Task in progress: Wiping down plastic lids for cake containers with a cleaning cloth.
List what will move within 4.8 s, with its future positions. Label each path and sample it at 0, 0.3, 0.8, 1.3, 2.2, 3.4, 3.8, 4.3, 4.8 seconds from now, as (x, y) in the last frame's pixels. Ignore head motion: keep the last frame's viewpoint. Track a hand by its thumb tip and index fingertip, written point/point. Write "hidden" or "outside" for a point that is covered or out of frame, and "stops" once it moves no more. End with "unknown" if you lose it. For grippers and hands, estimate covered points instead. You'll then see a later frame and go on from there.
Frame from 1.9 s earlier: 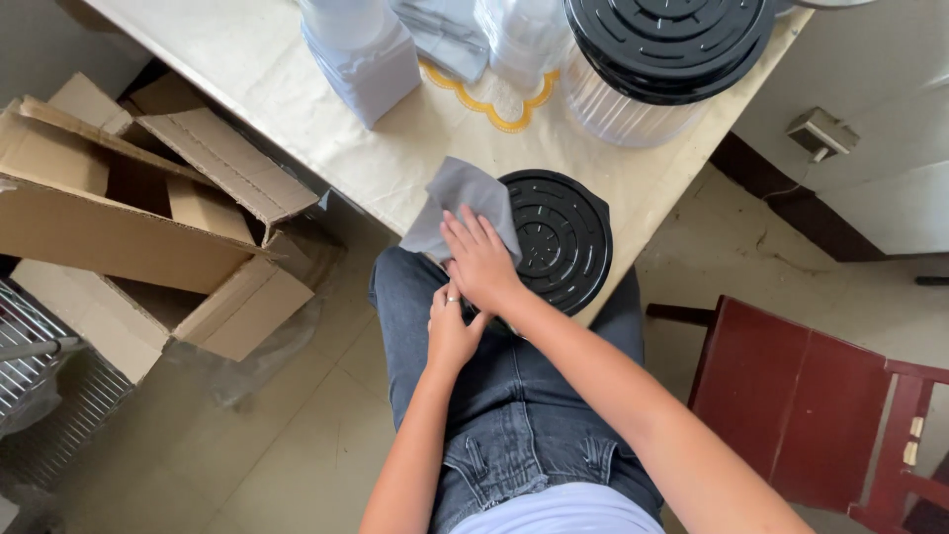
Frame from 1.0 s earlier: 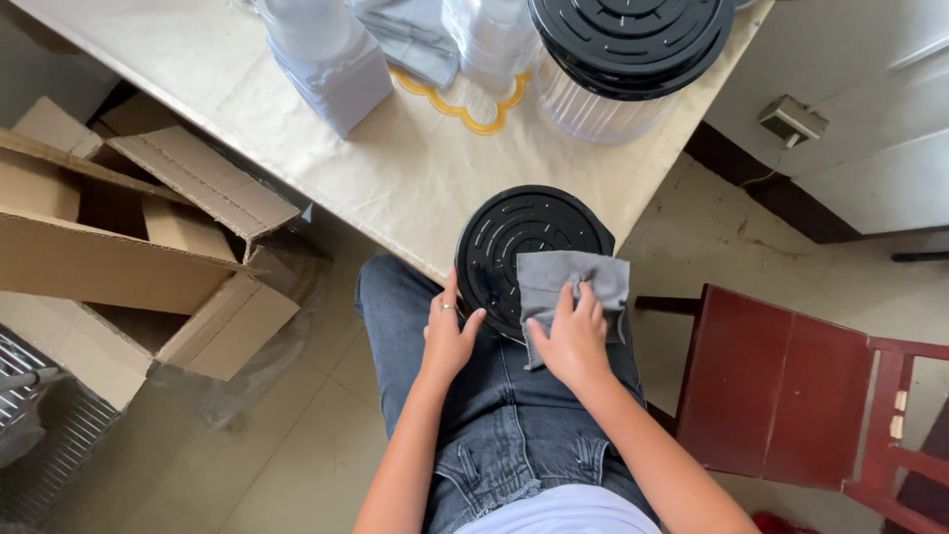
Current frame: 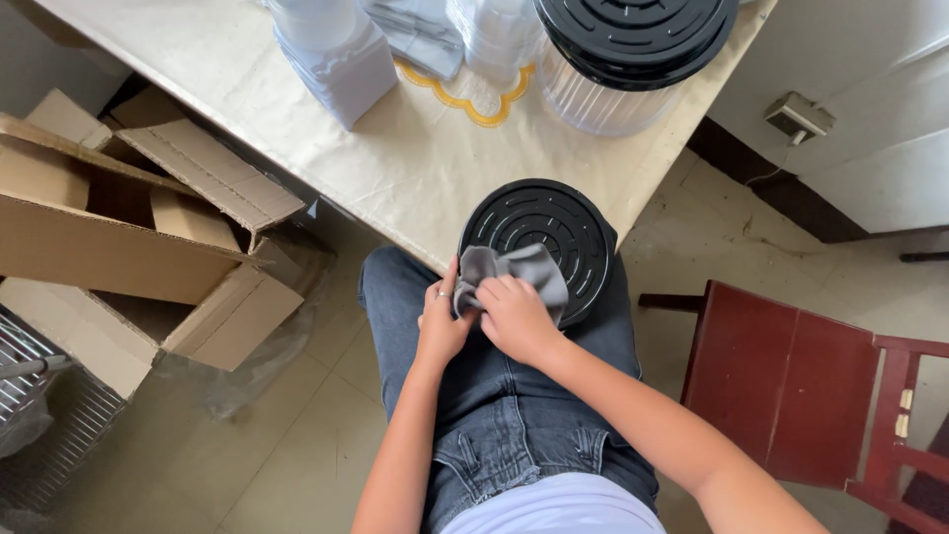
gray cleaning cloth: (512, 279) (568, 289) (534, 213) (541, 203) (545, 232) (572, 238) (545, 232) (583, 280) (549, 238)
left hand: (476, 308)/(454, 265) (482, 306)/(450, 256) (480, 305)/(446, 259) (481, 303)/(445, 258) (487, 305)/(458, 259) (489, 302)/(469, 258) (505, 317)/(468, 261) stops
right hand: (485, 315)/(482, 298) (535, 316)/(545, 300) (508, 226)/(519, 195) (497, 241)/(512, 200) (516, 261)/(522, 215) (514, 250)/(559, 212) (506, 267)/(521, 220) (546, 323)/(562, 272) (513, 264)/(525, 224)

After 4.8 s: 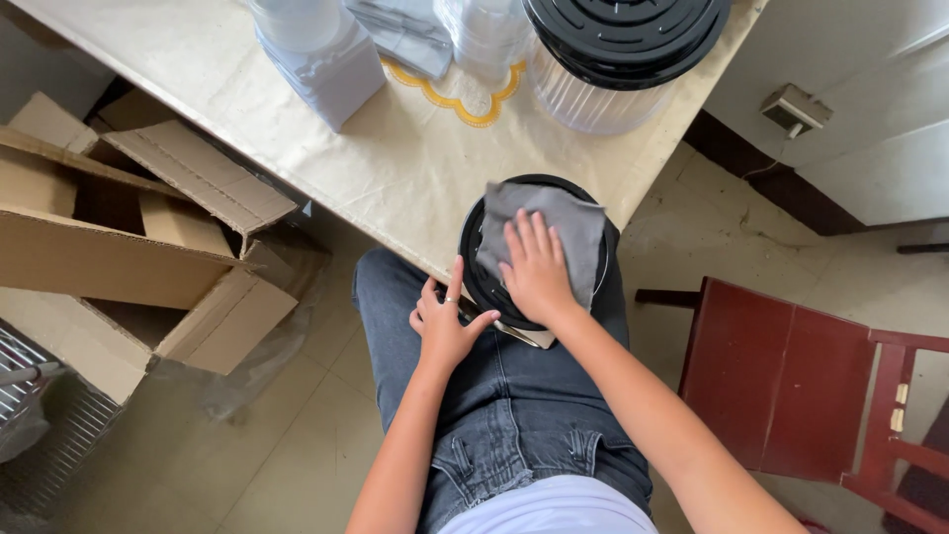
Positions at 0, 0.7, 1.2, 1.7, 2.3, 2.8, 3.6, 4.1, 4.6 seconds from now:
gray cleaning cloth: (541, 237) (566, 249) (557, 263) (553, 273) (531, 220) (574, 211) (539, 190) (560, 269) (533, 191)
round black plastic lid: (538, 252) (536, 252) (536, 249) (536, 250) (526, 224) stops
left hand: (496, 317)/(456, 261) (497, 317)/(458, 261) (497, 316)/(456, 259) (497, 316)/(456, 259) (492, 294)/(449, 241) stops
right hand: (506, 265)/(517, 224) (517, 265)/(542, 226) (519, 294)/(532, 257) (513, 305)/(528, 266) (485, 261)/(509, 209) (527, 242)/(548, 197) (487, 221)/(504, 174) (531, 294)/(558, 249) (493, 199)/(503, 177)

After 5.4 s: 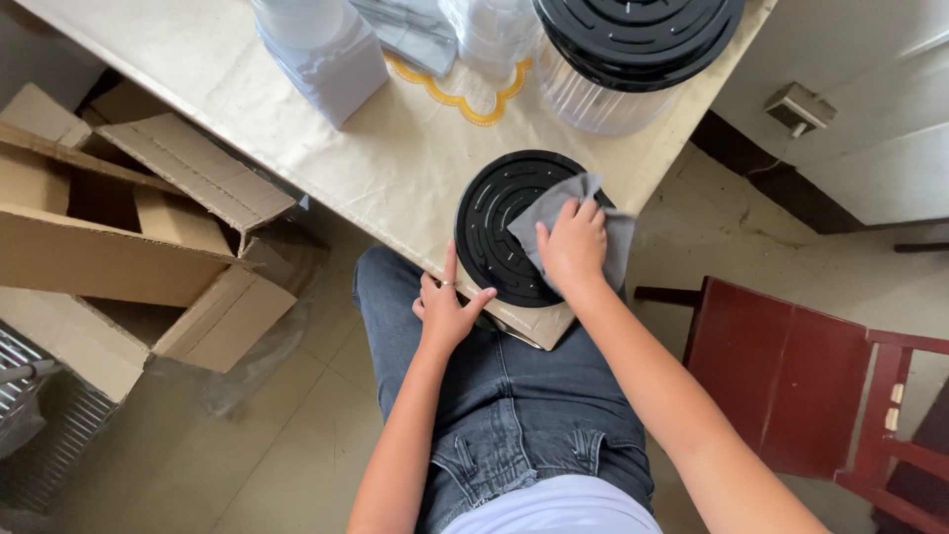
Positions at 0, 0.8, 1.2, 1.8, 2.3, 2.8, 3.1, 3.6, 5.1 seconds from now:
gray cleaning cloth: (572, 233) (513, 262) (499, 186) (555, 274) (518, 309) (484, 219) (517, 207) (577, 266) (549, 205)
right hand: (536, 225)/(563, 199) (472, 289)/(486, 264) (480, 206)/(494, 182) (545, 267)/(576, 257) (514, 301)/(538, 299) (480, 263)/(479, 234) (515, 204)/(516, 185) (572, 260)/(589, 245) (558, 195)/(564, 186)

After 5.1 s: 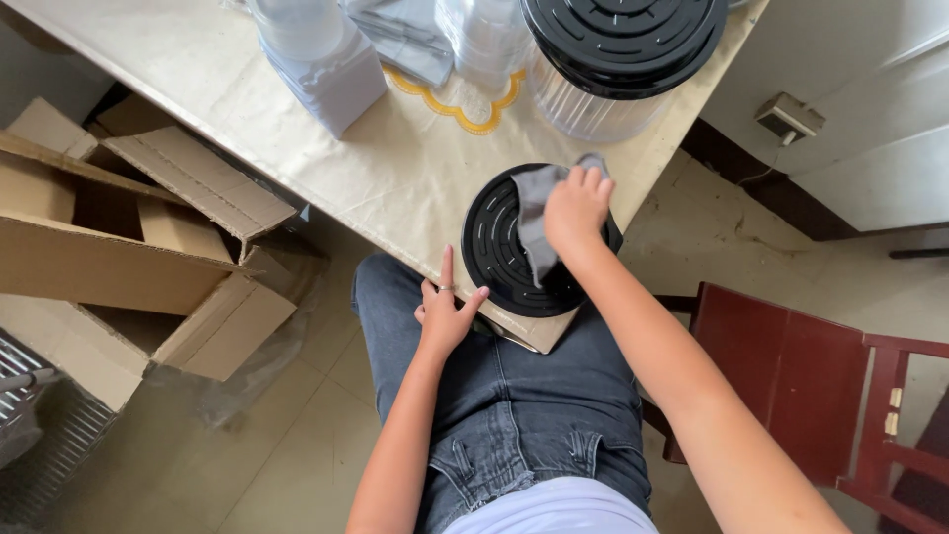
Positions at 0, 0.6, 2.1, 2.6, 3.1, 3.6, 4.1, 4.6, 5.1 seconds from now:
gray cleaning cloth: (549, 209) (537, 318) (494, 261) (586, 311) (583, 274) (634, 275) (605, 250) (571, 191) (521, 239)
round black plastic lid: (540, 239) (546, 241) (531, 228) (600, 240) (607, 245) (530, 260) (523, 252) (533, 252) (531, 244)
left hand: (486, 294)/(446, 248) (489, 294)/(447, 248) (475, 294)/(447, 253) (490, 281)/(478, 249) (539, 266)/(536, 250) (476, 264)/(480, 240) (474, 268)/(466, 235) (473, 266)/(469, 233) (473, 262)/(443, 227)
right hand: (558, 200)/(563, 191) (560, 304)/(565, 299) (451, 285)/(478, 253) (537, 284)/(537, 269) (544, 300)/(553, 269) (643, 273)/(641, 263) (545, 273)/(559, 252) (530, 215)/(530, 187) (489, 299)/(481, 266)

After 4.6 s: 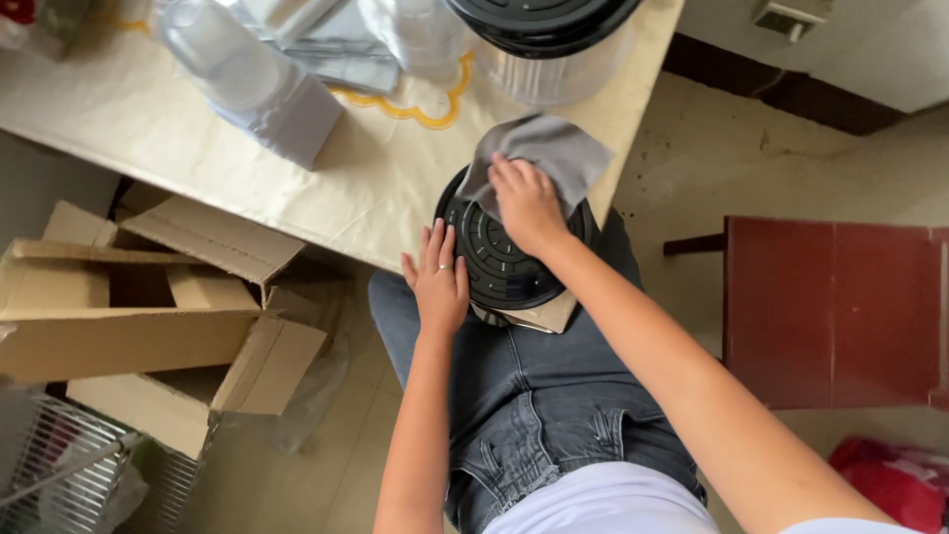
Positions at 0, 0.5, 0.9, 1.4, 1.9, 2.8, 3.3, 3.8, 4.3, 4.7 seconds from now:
gray cleaning cloth: (537, 163) (496, 223) (562, 195) (529, 217) (495, 191) (481, 204) (503, 184) (532, 248) (509, 239) (525, 198)
left hand: (457, 259)/(446, 228) (456, 256)/(417, 229) (458, 258)/(412, 230) (456, 259)/(417, 229) (454, 255)/(418, 226) (451, 256)/(421, 226) (450, 257)/(420, 227) (448, 255)/(430, 226) stops
right hand: (501, 196)/(496, 169) (478, 288)/(463, 258) (528, 270)/(535, 220) (495, 296)/(497, 238) (465, 243)/(464, 212) (456, 248)/(458, 240) (472, 246)/(470, 206) (502, 315)/(517, 255) (485, 273)/(479, 235) (491, 222)/(504, 173)

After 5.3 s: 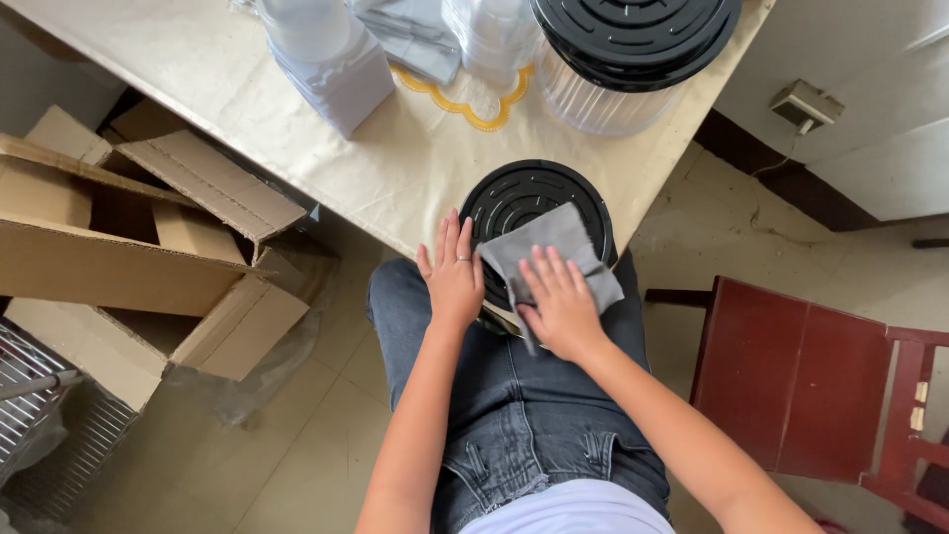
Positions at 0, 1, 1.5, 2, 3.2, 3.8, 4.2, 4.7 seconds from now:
gray cleaning cloth: (549, 267) (558, 252) (543, 202) (517, 236) (602, 235) (566, 242) (633, 256) (580, 276)
round black plastic lid: (535, 237) (537, 235) (534, 238) (536, 237) (537, 239) (521, 262) (523, 271) (508, 222)
left hand: (475, 255)/(465, 220) (477, 253)/(456, 220) (477, 254)/(455, 222) (477, 256)/(454, 223) (496, 266)/(457, 222) (455, 254)/(429, 212) (460, 254)/(421, 222) (466, 241)/(447, 222)
right hand: (519, 306)/(521, 260) (518, 293)/(523, 252) (510, 219)/(525, 183) (486, 265)/(477, 246) (590, 254)/(591, 225) (551, 265)/(537, 230) (621, 270)/(612, 247) (592, 289)/(587, 264)

